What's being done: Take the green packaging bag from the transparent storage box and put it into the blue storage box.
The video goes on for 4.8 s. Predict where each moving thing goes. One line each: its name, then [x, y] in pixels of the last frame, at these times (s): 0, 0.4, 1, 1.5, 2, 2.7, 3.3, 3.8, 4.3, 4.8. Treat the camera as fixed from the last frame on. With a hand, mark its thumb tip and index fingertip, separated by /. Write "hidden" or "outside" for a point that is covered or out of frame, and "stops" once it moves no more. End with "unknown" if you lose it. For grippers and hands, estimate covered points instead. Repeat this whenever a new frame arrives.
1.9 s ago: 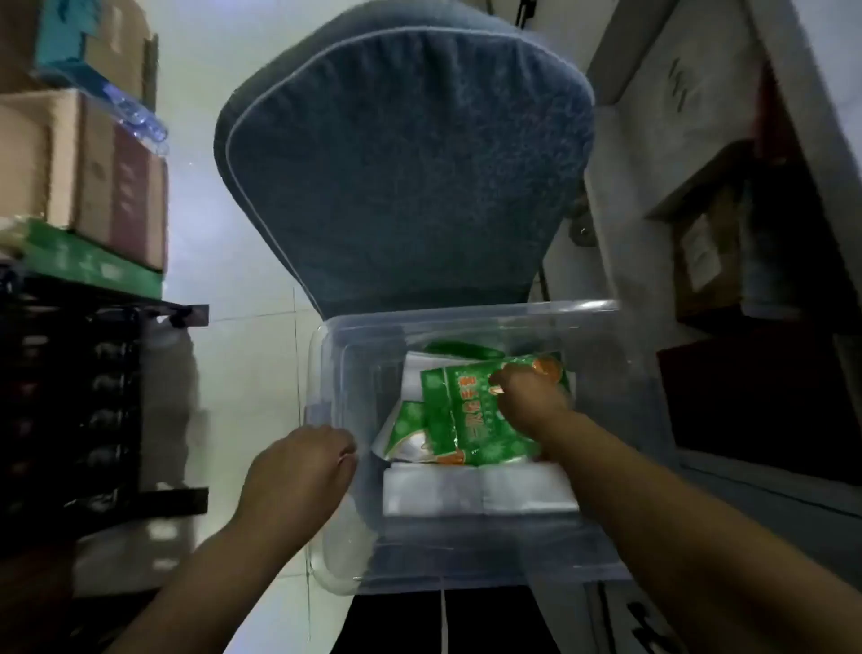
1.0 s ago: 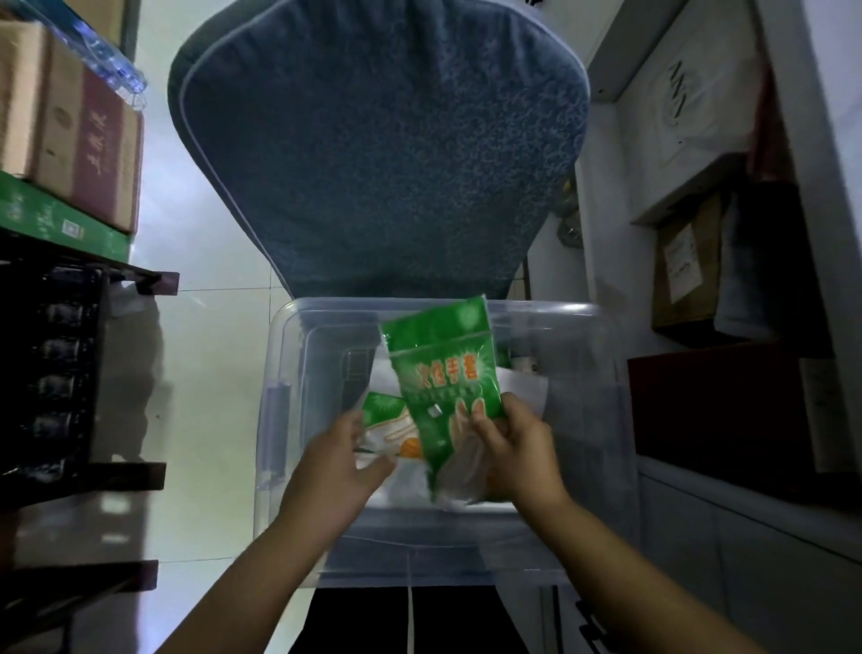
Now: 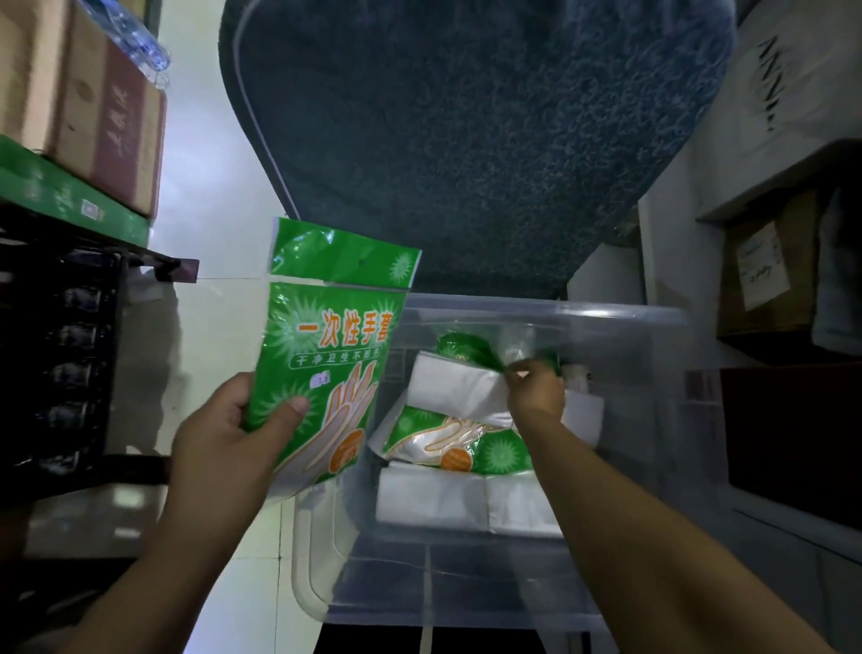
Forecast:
green disposable glove pack: [330, 353] [346, 357] [323, 333] hidden hidden hidden hidden hidden hidden hidden
green disposable glove pack: [469, 351] [481, 348] [539, 365] hidden hidden hidden hidden hidden hidden hidden
left hand: [299, 400]/[300, 386] [306, 410]/[305, 399] [285, 366]/[280, 378] unknown
right hand: [512, 371]/[511, 369] [517, 363]/[529, 351] [604, 359]/[602, 376] unknown

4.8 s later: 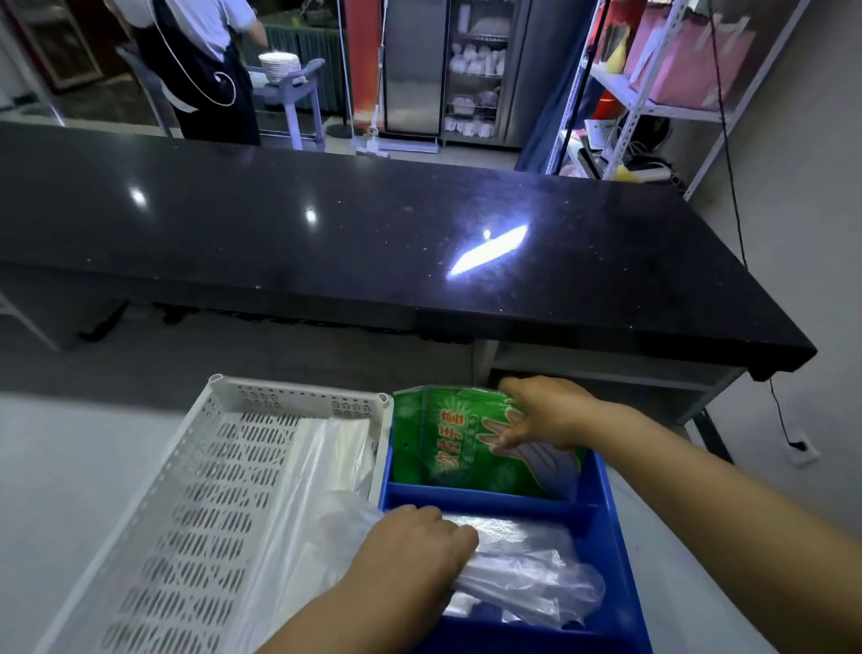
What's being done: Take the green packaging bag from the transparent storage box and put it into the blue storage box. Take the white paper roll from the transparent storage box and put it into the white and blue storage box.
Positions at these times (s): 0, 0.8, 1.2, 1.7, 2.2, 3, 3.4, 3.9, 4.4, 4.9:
green disposable glove pack: [478, 442] [497, 426] [497, 426] [497, 426] [480, 429] stops
bunch of clear plastic gloves: [471, 564] [497, 442] [492, 474] [494, 486] [514, 487] [529, 499] stops
left hand: [415, 634]/[429, 590] [489, 451]/[492, 428] [461, 470]/[479, 449] [440, 466]/[447, 471] [488, 493]/[507, 468] [471, 484]/[472, 456] [247, 634]/[247, 613] outside unknown
right hand: [494, 450]/[498, 406] [517, 456]/[510, 430] [524, 485]/[521, 471] [535, 481]/[522, 480] [523, 417]/[524, 393] [527, 417]/[522, 405] [381, 526]/[367, 520] outside outside outside

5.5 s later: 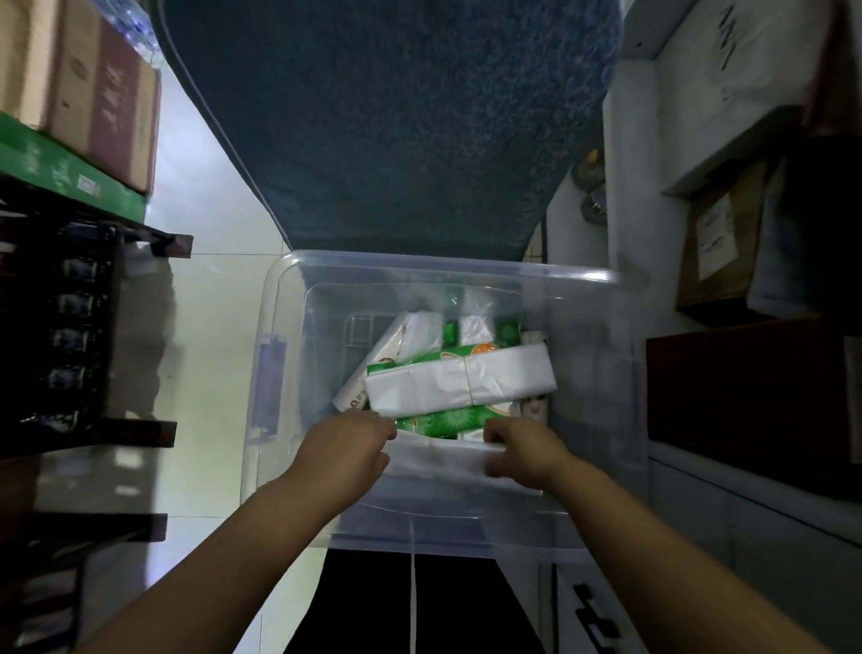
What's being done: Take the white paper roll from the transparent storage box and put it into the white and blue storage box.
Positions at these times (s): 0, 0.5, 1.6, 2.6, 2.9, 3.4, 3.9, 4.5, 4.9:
banded white plastic bag bundle: [447, 458] [438, 433] [332, 345] hidden outside outside outside stops
banded white plastic bag bundle: [462, 380] [462, 380] [505, 389] hidden hidden hidden hidden outside outside
left hand: [387, 448]/[395, 426] [414, 425]/[416, 411] [306, 333]/[297, 331] unknown
right hand: [484, 467]/[488, 448] [498, 437]/[508, 419] [502, 418]/[523, 396] unknown

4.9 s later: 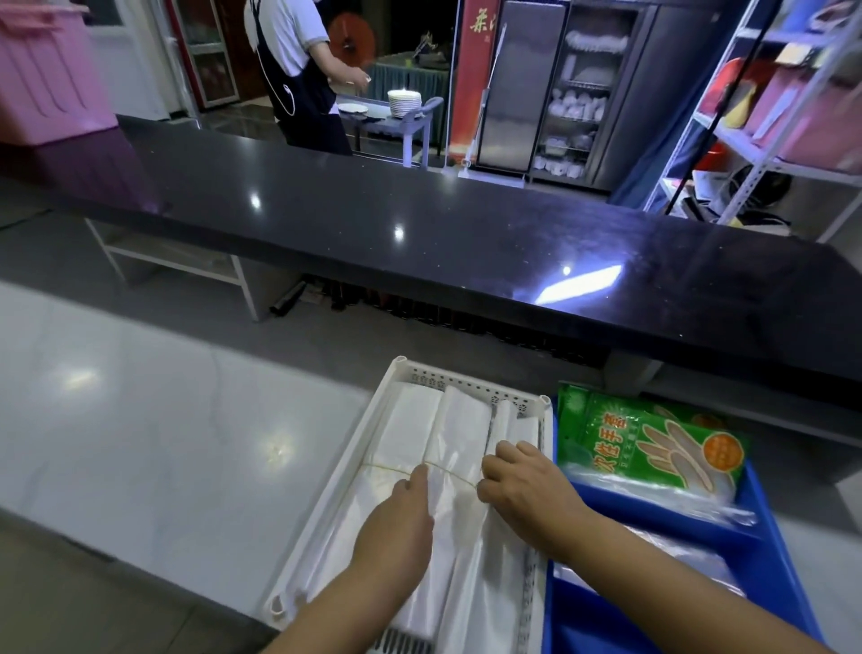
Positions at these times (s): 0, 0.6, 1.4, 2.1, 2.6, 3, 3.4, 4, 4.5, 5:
loose stack of white plastic bags: [501, 539] [488, 533] [484, 519] stops
left hand: [425, 505]/[425, 460] [421, 524]/[438, 493] [290, 563]/[292, 551] outside outside outside outside outside outside outside
right hand: [508, 515]/[505, 515] [487, 491]/[474, 486] [407, 520]/[399, 524] outside outside outside outside outside outside outside

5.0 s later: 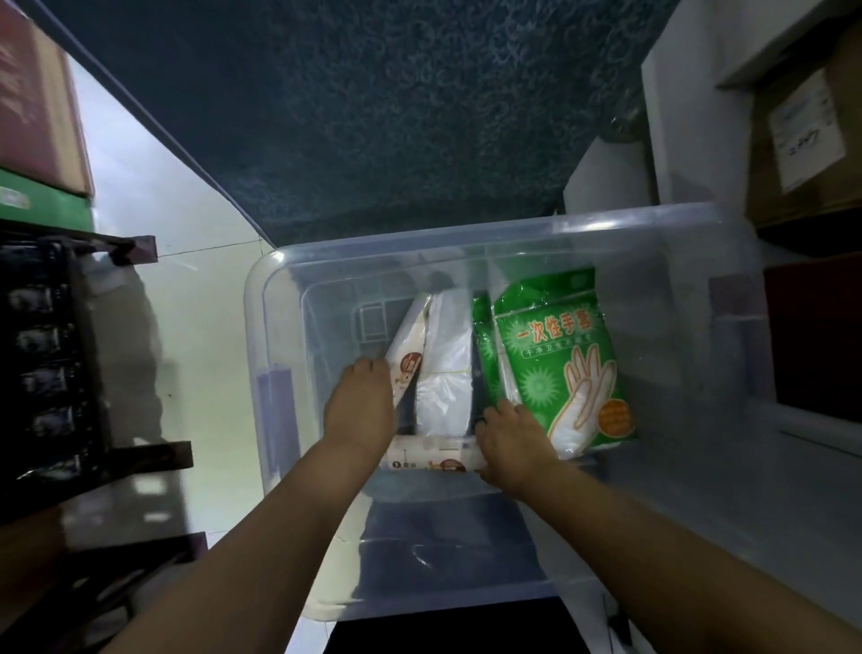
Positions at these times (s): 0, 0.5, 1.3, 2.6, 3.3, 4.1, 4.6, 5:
white roll with cartoon label: [404, 357] [405, 355] [532, 387] hidden hidden hidden hidden hidden
white roll with cartoon label: [438, 454] [540, 397] [840, 545] outside outside stops
left hand: [387, 391]/[384, 365] [410, 398]/[391, 366] [565, 604]/[506, 471] unknown
right hand: [478, 456]/[482, 425] [560, 440]/[585, 443] outside unknown

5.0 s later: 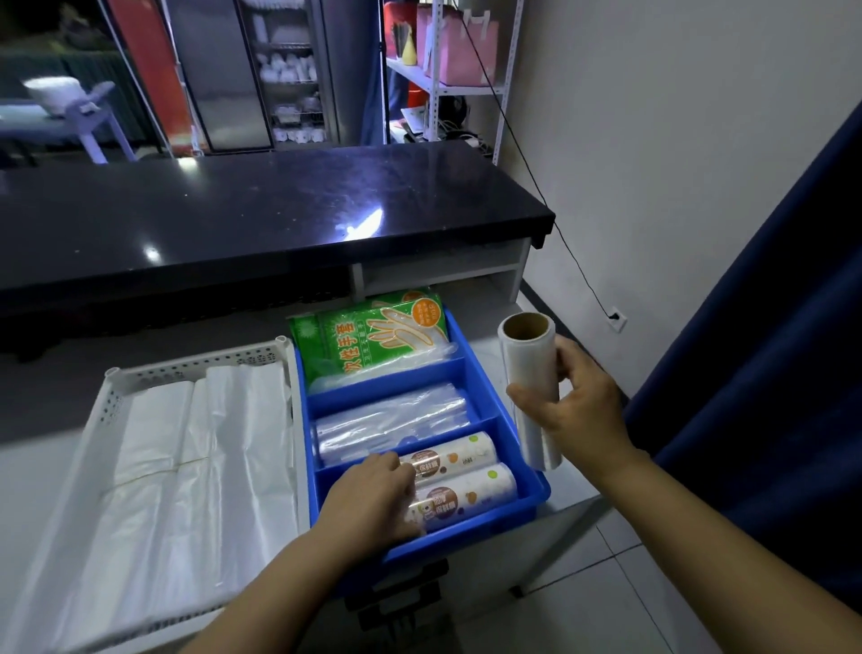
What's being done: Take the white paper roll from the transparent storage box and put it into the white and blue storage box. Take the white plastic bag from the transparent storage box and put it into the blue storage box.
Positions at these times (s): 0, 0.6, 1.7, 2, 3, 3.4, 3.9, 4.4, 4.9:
white roll with cartoon label: [447, 500] [402, 522] hidden hidden hidden hidden hidden hidden hidden
cling film roll: [532, 391] [439, 467] [399, 455] [399, 455] hidden hidden hidden hidden hidden
left hand: [429, 525]/[413, 490] [292, 479]/[294, 481] outside unknown
right hand: [510, 388]/[528, 341] [402, 499]/[381, 454] outside outside outside outside outside outside outside

